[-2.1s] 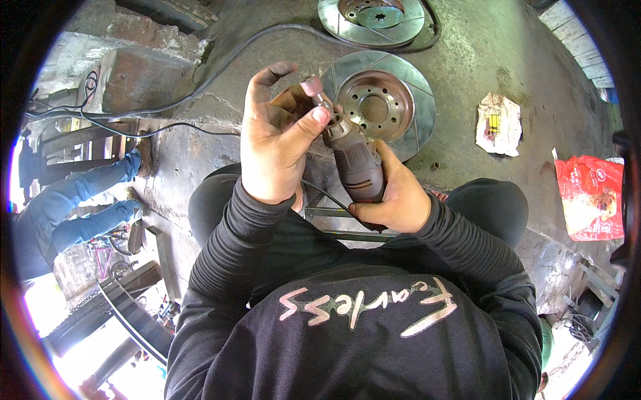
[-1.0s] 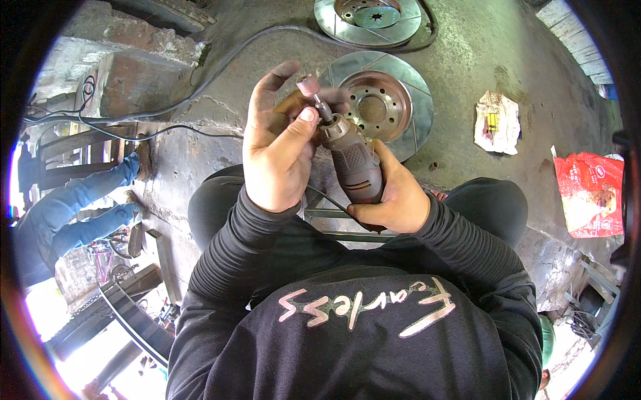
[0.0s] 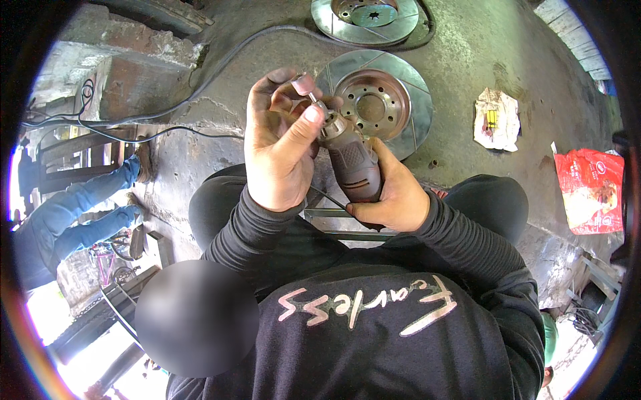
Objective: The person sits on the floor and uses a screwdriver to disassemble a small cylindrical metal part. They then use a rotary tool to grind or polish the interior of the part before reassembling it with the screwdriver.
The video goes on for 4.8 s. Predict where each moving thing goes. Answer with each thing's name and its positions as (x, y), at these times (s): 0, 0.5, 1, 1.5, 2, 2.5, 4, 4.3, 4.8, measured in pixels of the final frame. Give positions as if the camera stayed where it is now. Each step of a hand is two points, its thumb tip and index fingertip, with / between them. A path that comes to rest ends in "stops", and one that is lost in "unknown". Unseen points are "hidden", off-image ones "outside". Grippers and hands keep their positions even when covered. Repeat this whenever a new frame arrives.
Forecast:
gray corded rotary tool with pink grinding stone: (354, 160) (353, 161) (353, 161) (354, 159) (352, 167) (355, 178) (358, 175) (369, 173) (375, 186)
left hand: (313, 110)/(293, 74) (310, 109)/(288, 67) (310, 111)/(290, 67) (315, 110)/(290, 68) (320, 106)/(291, 62) (319, 109)/(301, 61) (336, 126)/(352, 115) (354, 133)/(364, 116) (381, 156)/(376, 128)
right hand: (352, 206)/(351, 143) (352, 208)/(351, 143) (353, 208)/(351, 143) (353, 208)/(349, 141) (351, 215)/(345, 148) (361, 230)/(338, 156) (371, 160)/(351, 139) (391, 132)/(353, 136) (395, 141)/(355, 138)

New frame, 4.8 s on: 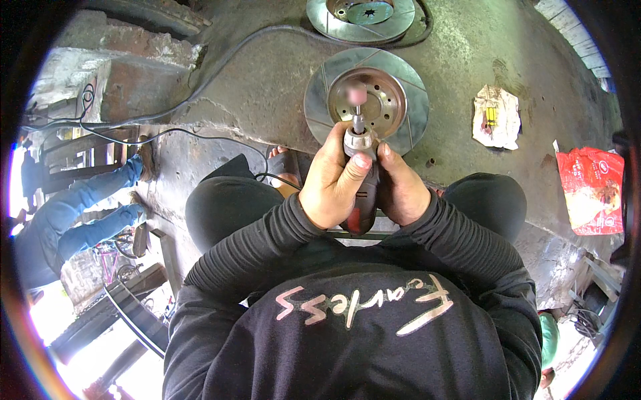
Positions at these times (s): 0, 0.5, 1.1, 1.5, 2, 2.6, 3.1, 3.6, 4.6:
gray corded rotary tool with pink grinding stone: (365, 186) (354, 173) (355, 172) (386, 140) (390, 139) (387, 144) (395, 133) (395, 112) (385, 108)
left hand: (369, 157)/(366, 128) (332, 123)/(354, 111) (346, 129)/(351, 122) (388, 170)/(361, 117) (392, 174)/(366, 117) (375, 147)/(350, 115) (249, 92)/(253, 81) (166, 120)/(186, 90) (175, 122)/(200, 92)
right hand: (384, 141)/(346, 138) (390, 141)/(344, 131) (366, 138)/(342, 151) (406, 109)/(372, 114) (409, 108)/(372, 120) (403, 113)/(379, 118) (387, 134)/(395, 108) (396, 125)/(395, 95) (391, 122)/(386, 92)

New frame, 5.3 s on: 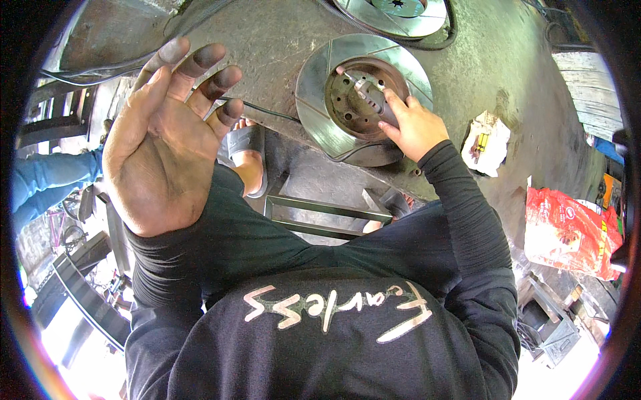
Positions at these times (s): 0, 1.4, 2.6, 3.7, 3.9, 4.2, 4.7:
gray corded rotary tool with pink grinding stone: (384, 108) hidden (399, 107) (405, 109) (393, 106) (405, 109) (401, 108)

